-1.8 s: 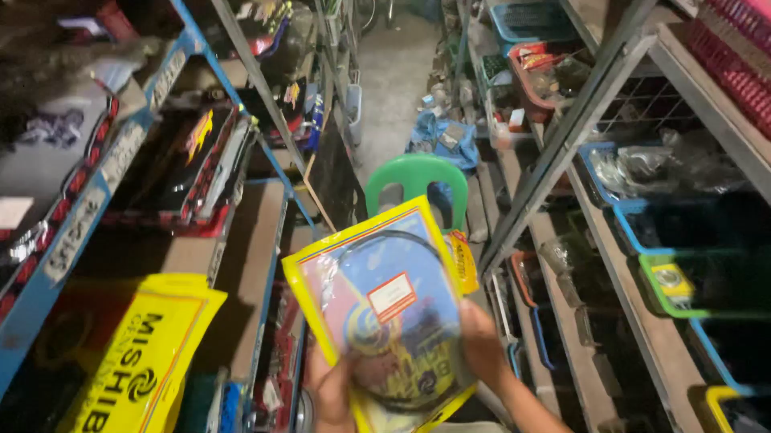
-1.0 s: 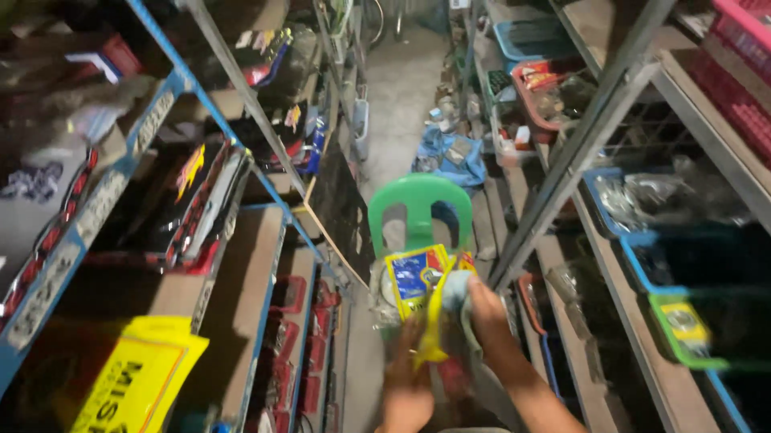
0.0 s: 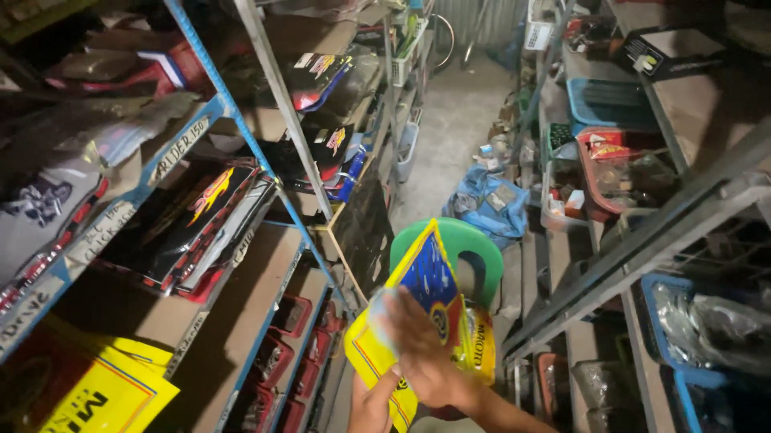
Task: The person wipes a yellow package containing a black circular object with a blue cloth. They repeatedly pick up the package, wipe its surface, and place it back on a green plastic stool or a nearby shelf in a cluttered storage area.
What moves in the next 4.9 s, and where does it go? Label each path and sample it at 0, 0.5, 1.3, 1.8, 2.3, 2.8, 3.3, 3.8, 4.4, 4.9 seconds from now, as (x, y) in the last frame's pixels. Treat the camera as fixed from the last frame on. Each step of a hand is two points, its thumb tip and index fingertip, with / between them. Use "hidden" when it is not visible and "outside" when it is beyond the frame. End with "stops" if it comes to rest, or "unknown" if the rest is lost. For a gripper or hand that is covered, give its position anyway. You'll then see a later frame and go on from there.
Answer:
yellow Mishiba cable package: (407, 322) (372, 372) outside (397, 363) (386, 288) (353, 316) (337, 332) (359, 366) (410, 307) (419, 293)
light blue cloth: (383, 315) (362, 346) outside (369, 314) (398, 258) (405, 243) hidden hidden hidden (460, 251)
left hand: (398, 371)/(399, 349) outside/(342, 398) outside (371, 424)/(369, 379) (370, 351)/(366, 320) (310, 391)/(321, 354) outside/(289, 404) (300, 429)/(309, 415) (442, 419)/(423, 349) (385, 332)/(391, 289)
right hand: (394, 358)/(378, 316) (360, 398)/(354, 390) outside (384, 340)/(371, 316) (388, 297)/(381, 267) (399, 267)/(405, 239) (388, 403)/(376, 402) (446, 407)/(434, 413) (455, 306)/(450, 292) (471, 275)/(467, 253)

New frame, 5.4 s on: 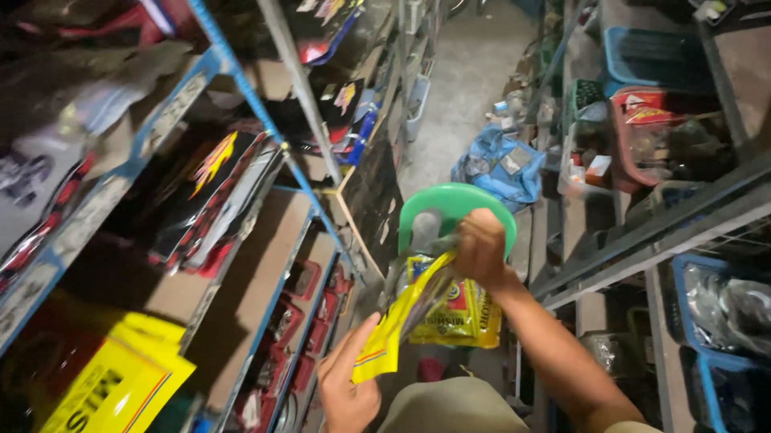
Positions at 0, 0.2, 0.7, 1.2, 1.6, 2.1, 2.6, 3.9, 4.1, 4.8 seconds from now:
yellow Mishiba cable package: (404, 313) (390, 336) (327, 430) outside (345, 397) (326, 398) (363, 387) (410, 414) (421, 389) (339, 373)
light blue cloth: hidden hidden hidden hidden (376, 405) (437, 359) (489, 392) hidden hidden (518, 365)
left hand: (369, 367)/(375, 321) (342, 390)/(348, 343) outside outside outside outside outside/(300, 408) outside outside outside/(298, 432)
right hand: (458, 231)/(459, 244) (408, 280)/(415, 292) (379, 334)/(386, 343) (401, 360)/(414, 370) (397, 423)/(381, 393) (425, 387)/(460, 348) (489, 379)/(471, 379) outside/(436, 405) outside/(455, 397) (526, 371)/(512, 354)

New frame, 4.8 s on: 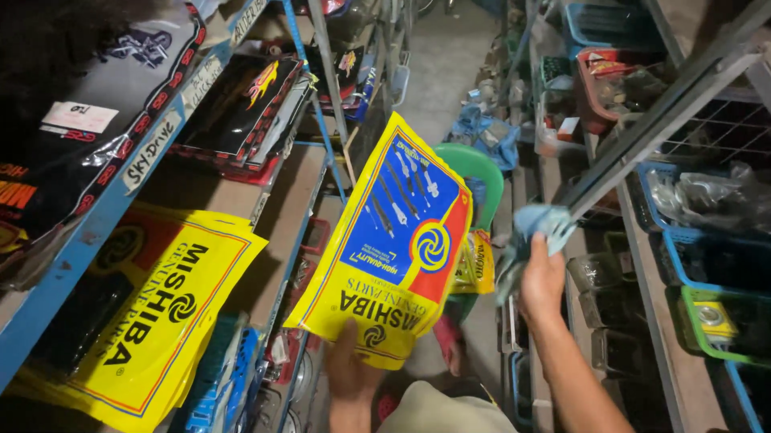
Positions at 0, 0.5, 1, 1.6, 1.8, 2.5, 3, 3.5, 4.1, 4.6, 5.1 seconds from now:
yellow Mishiba cable package: (388, 244) (406, 260) (412, 252) (399, 268) (395, 267) (418, 268) (409, 264) (417, 282) (424, 304) (444, 288) (400, 271)
light blue cloth: (534, 238) (394, 237) (434, 244) (477, 250) (485, 250) (509, 249) (505, 259) (508, 251) (517, 232) (396, 293) (410, 311)
left hand: (355, 326)/(354, 298) (395, 353)/(389, 316) (418, 371)/(427, 318) (431, 361)/(434, 322) (418, 370)/(436, 319) (355, 298)/(356, 293) (359, 300)/(366, 290) (362, 304)/(366, 294) (363, 309)/(365, 299) (390, 312)/(399, 302) (372, 319)/(374, 307)
right hand: (542, 238)/(528, 233) (402, 273)/(389, 232) (433, 251)/(409, 226) (470, 260)/(444, 261) (472, 256)/(446, 261) (505, 253)/(492, 276) (490, 266)/(481, 263) (496, 258)/(483, 259) (518, 239)/(497, 241) (402, 326)/(391, 280) (408, 341)/(404, 292)

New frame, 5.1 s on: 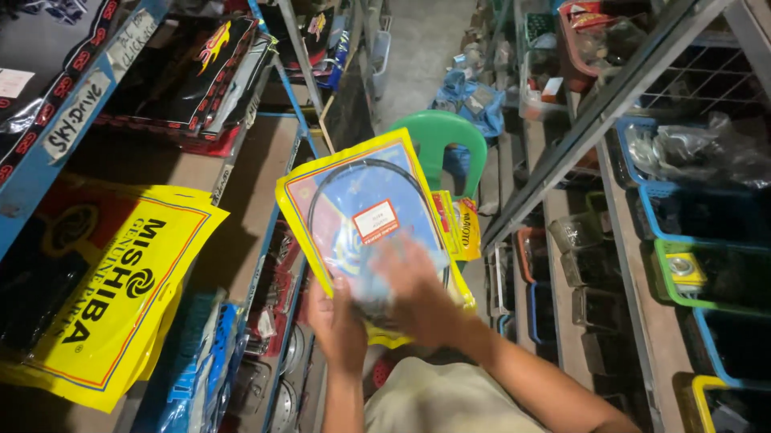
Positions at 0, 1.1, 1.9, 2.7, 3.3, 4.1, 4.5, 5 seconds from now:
yellow Mishiba cable package: (371, 235) (377, 215) (197, 289) (151, 291) (112, 281) (113, 263) (137, 312) (137, 312)
light blue cloth: (383, 274) hidden (303, 174) (268, 189) (230, 193) (227, 227) (224, 223) (343, 217)
left hand: (344, 284)/(346, 272) (361, 296)/(365, 293) (244, 362)/(183, 373) (201, 386)/(157, 380) (165, 362)/(104, 369) (174, 324)/(147, 311) (174, 311)/(151, 296) (316, 251)/(308, 239)
right hand: (383, 304)/(376, 256) (432, 158)/(416, 156) (317, 179)/(291, 185) (284, 187)/(249, 187) (239, 188)/(194, 181) (210, 214)/(204, 227) (209, 204)/(202, 216) (337, 211)/(333, 212)

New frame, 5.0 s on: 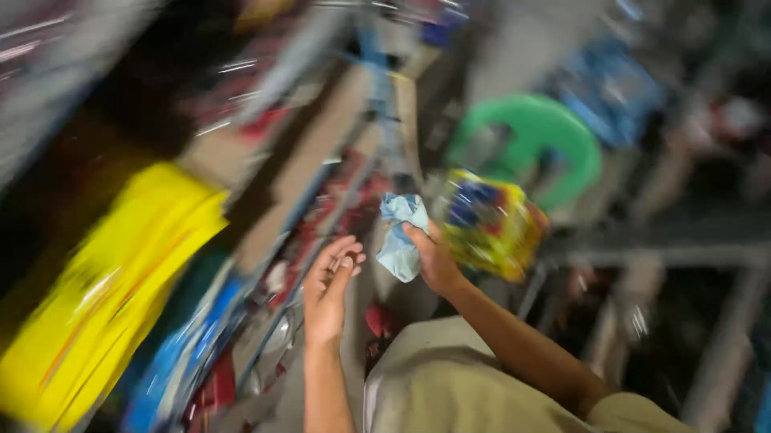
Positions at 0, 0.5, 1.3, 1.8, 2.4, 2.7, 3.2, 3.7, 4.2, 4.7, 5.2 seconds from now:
light blue cloth: (402, 235) (502, 274) (517, 273) (530, 273) (514, 245) (474, 246) (375, 330) (345, 365) (385, 369) (452, 345) (390, 361)
yellow Mishiba cable package: (478, 216) (478, 216) (505, 237) (506, 227) (519, 215) (490, 234) (441, 280) (409, 326) (415, 330) (448, 347) (387, 363)
left hand: (348, 262)/(352, 241) (453, 270)/(451, 264) (461, 256)/(454, 256) (477, 231)/(481, 228) (484, 234)/(486, 211) (446, 273)/(459, 257) (374, 323)/(393, 304) (349, 370)/(363, 359) (360, 417)/(380, 345) outside/(423, 322) (348, 411)/(383, 357)
right hand: (400, 227)/(398, 222) (503, 281)/(504, 280) (518, 279)/(515, 278) (537, 273)/(532, 273) (505, 268)/(512, 240) (476, 287)/(467, 242) (378, 393)/(374, 329) (346, 428)/(331, 381) (389, 397)/(397, 369) (451, 384)/(446, 328) (383, 422)/(375, 360)

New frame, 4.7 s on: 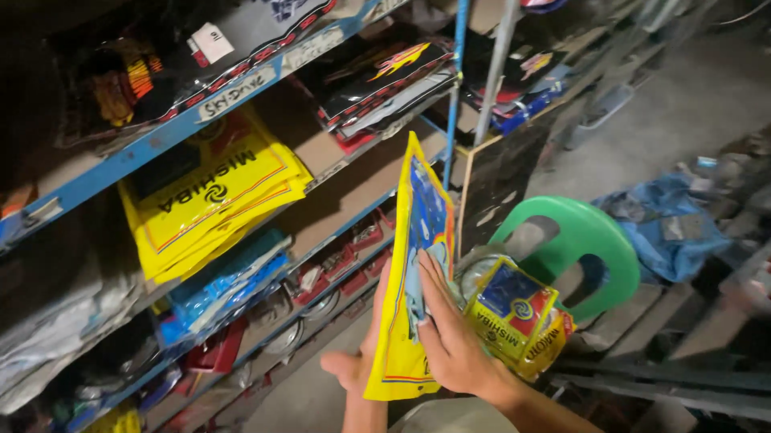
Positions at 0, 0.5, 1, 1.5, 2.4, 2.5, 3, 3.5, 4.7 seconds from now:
light blue cloth: (422, 286) (364, 284) (306, 315) (309, 303) (333, 351) (327, 343) (260, 368) (244, 404) (274, 351)
yellow Mishiba cable package: (411, 267) (366, 296) (305, 335) (304, 306) (317, 311) (316, 317) (252, 365) (234, 385) (302, 357)
left hand: (333, 344)/(396, 262) (329, 340)/(363, 303) (226, 382)/(295, 329) (233, 378)/(294, 313) (323, 387)/(312, 330) (324, 403)/(309, 336) outside/(243, 374) outside/(226, 372) (262, 401)/(280, 348)
right hand: (421, 324)/(416, 269) (356, 340)/(352, 283) (296, 366)/(290, 315) (306, 364)/(296, 304) (344, 403)/(322, 348) (333, 382)/(314, 328) outside/(255, 391) outside/(231, 423) (283, 396)/(261, 346)

